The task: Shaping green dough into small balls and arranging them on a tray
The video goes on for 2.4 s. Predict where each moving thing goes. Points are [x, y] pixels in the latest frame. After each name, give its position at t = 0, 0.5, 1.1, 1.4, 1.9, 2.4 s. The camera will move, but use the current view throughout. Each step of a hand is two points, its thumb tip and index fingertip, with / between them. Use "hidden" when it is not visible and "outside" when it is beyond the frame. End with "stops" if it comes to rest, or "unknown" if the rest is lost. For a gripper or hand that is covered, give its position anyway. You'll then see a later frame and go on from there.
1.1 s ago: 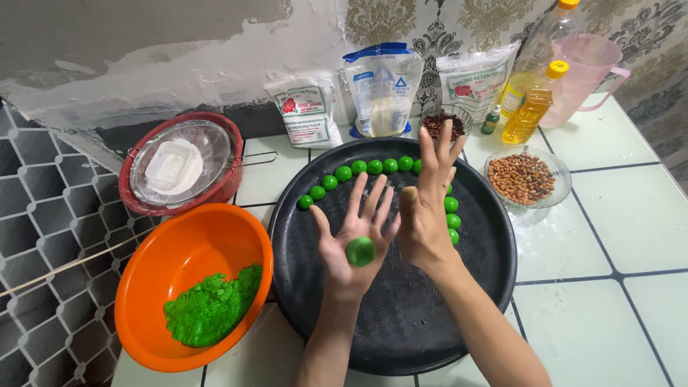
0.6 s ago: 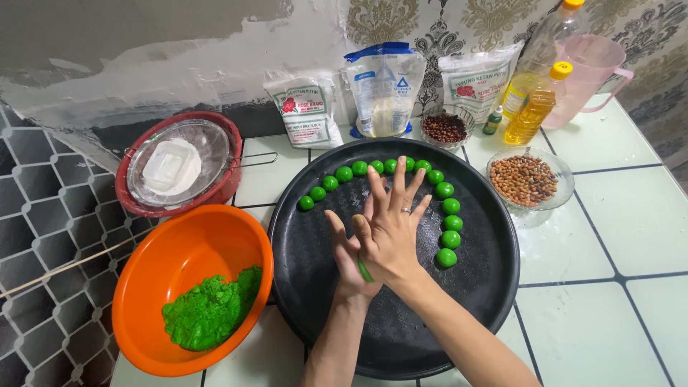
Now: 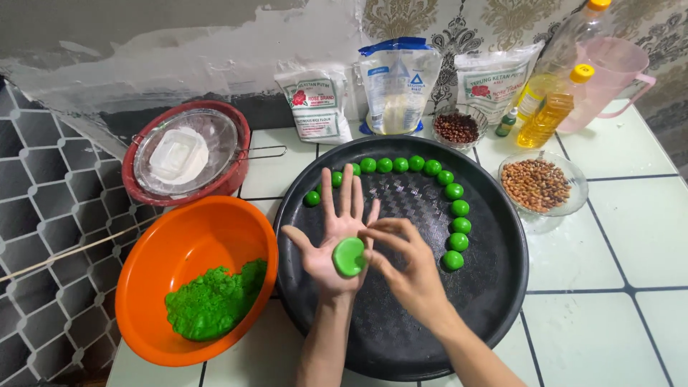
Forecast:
small piece of green dough: [348, 257] [353, 258] [355, 242] [372, 262] [366, 256] [364, 252]
left hand: [281, 229]/[327, 169] [299, 231]/[344, 172] [300, 207]/[356, 178] [308, 219]/[382, 180] [310, 215]/[367, 175] [308, 212]/[363, 174]
right hand: [364, 251]/[362, 225] [362, 262]/[370, 246] [358, 273]/[355, 248] [378, 198]/[401, 158] [363, 198]/[383, 156] [362, 193]/[380, 154]

